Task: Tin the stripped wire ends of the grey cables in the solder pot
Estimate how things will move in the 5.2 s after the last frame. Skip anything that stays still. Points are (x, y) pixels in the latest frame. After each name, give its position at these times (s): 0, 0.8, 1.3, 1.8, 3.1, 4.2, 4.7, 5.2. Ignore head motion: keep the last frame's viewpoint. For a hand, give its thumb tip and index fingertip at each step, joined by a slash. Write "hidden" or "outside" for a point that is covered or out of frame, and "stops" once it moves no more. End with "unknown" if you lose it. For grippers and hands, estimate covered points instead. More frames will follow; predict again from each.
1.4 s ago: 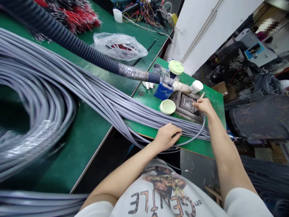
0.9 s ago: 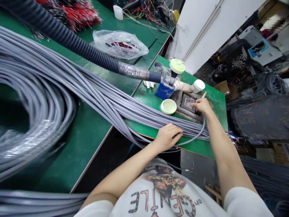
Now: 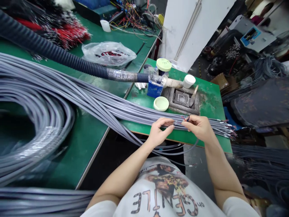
grey cable with stripped wire ends: (191, 148) (180, 154) (177, 150) (185, 143) (191, 134) (180, 146) (181, 137) (185, 145)
left hand: (174, 126)/(175, 122) (178, 123)/(176, 124) (178, 125)/(176, 126) (173, 123)/(173, 119) (173, 128)/(176, 127) (178, 127)/(178, 124) (175, 126)/(180, 130) (179, 133)/(186, 136)
right hand: (182, 123)/(184, 126) (176, 133)/(188, 137) (179, 131)/(179, 124) (176, 109)/(178, 111) (188, 98)/(191, 102) (166, 120)/(165, 117) (181, 142)/(177, 140) (185, 151)/(180, 147)

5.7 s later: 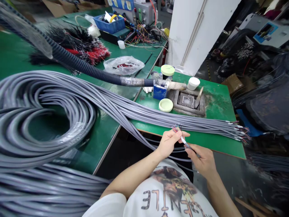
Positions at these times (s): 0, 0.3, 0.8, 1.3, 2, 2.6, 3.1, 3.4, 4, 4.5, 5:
grey cable with stripped wire ends: (190, 148) (190, 151) (184, 168) (184, 168) hidden hidden hidden hidden hidden hidden hidden
grey cable with stripped wire ends: hidden hidden hidden (211, 132) (188, 170) (185, 170) (186, 170) (186, 170) (186, 169) (186, 168) (185, 167)
left hand: (181, 132)/(188, 135) (183, 132)/(189, 137) (190, 135)/(192, 131) (198, 133)/(200, 132) (195, 141)/(191, 141) (188, 134)/(187, 134) (188, 134)/(186, 136) (190, 132)/(187, 133) (187, 134)/(186, 133) (186, 132)/(185, 134) (187, 138)/(187, 136)
right hand: (187, 150)/(183, 147) (188, 151)/(184, 149) (202, 178)/(202, 181) (233, 136)/(225, 129) (192, 156)/(189, 155) (190, 149)/(185, 150) (190, 149)/(185, 150) (191, 149)/(186, 151) (191, 148)/(186, 151) (190, 147)/(186, 150) (187, 151)/(184, 155)

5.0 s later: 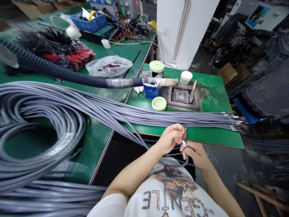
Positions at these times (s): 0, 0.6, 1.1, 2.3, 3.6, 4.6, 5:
grey cable with stripped wire ends: (182, 166) (182, 166) (180, 154) (182, 136) (191, 133) (180, 141) (177, 149)
left hand: (182, 136)/(182, 133) (185, 134)/(181, 136) (183, 132)/(180, 134) (170, 126)/(173, 126) (172, 126)/(174, 126) (173, 125)/(174, 124) (172, 122)/(171, 120)
right hand: (184, 148)/(181, 153) (184, 147)/(181, 151) (183, 136)/(183, 128) (161, 99)/(165, 102) (186, 94)/(188, 96) (179, 110)/(183, 117) (173, 120)/(175, 125)

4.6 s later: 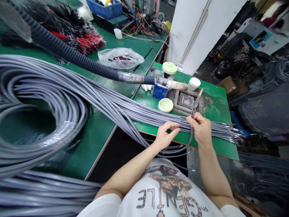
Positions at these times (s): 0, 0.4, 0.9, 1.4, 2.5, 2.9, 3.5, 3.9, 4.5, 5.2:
grey cable with stripped wire ends: (186, 146) (185, 155) (183, 160) (182, 156) (180, 162) (181, 165) (183, 180) (187, 177) (187, 138) (184, 137)
left hand: (179, 130)/(180, 128) (182, 127)/(180, 125) (182, 128)/(180, 121) (188, 135)/(188, 134) (183, 134)/(182, 133) (177, 125)/(179, 125) (178, 122)/(178, 117) (181, 126)/(181, 125) (195, 184)/(199, 176) (183, 138)/(184, 138)
right hand: (188, 116)/(191, 123) (183, 125)/(184, 131) (187, 134)/(187, 122) (188, 128)/(188, 127) (184, 122)/(182, 127) (184, 139)/(177, 136) (183, 143)/(184, 140) (183, 140)/(186, 135) (179, 90)/(178, 91) (171, 92)/(170, 94)

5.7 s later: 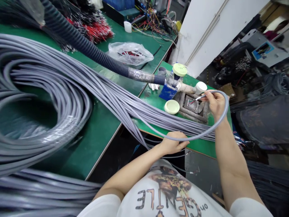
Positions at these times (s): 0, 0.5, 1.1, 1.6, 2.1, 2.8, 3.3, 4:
grey cable with stripped wire ends: (205, 133) (202, 123) (202, 123) (201, 123) (201, 122) (202, 124) (206, 174) (195, 172)
left hand: (189, 143)/(188, 143) (189, 143)/(189, 142) (189, 142)/(189, 142) (189, 142)/(189, 142) (189, 142)/(189, 142) (189, 142)/(189, 142) (196, 144)/(199, 140) (196, 144)/(194, 146)
right hand: (206, 92)/(204, 93) (206, 95)/(204, 96) (207, 95)/(205, 96) (205, 96)/(203, 97) (206, 94)/(205, 96) (205, 93)/(203, 94) (206, 147)/(204, 145) (200, 159)/(197, 152)

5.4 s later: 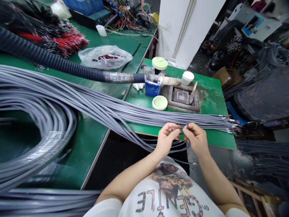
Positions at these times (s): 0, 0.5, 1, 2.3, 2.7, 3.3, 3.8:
grey cable with stripped wire ends: (183, 149) (182, 149) (182, 148) (193, 140) (193, 128) (192, 127) (189, 139)
right hand: (184, 129)/(184, 133) (182, 129)/(183, 133) (181, 127)/(182, 131) (191, 109)/(191, 112) (187, 96)/(187, 97) (185, 97)/(184, 98) (187, 107)/(184, 104)

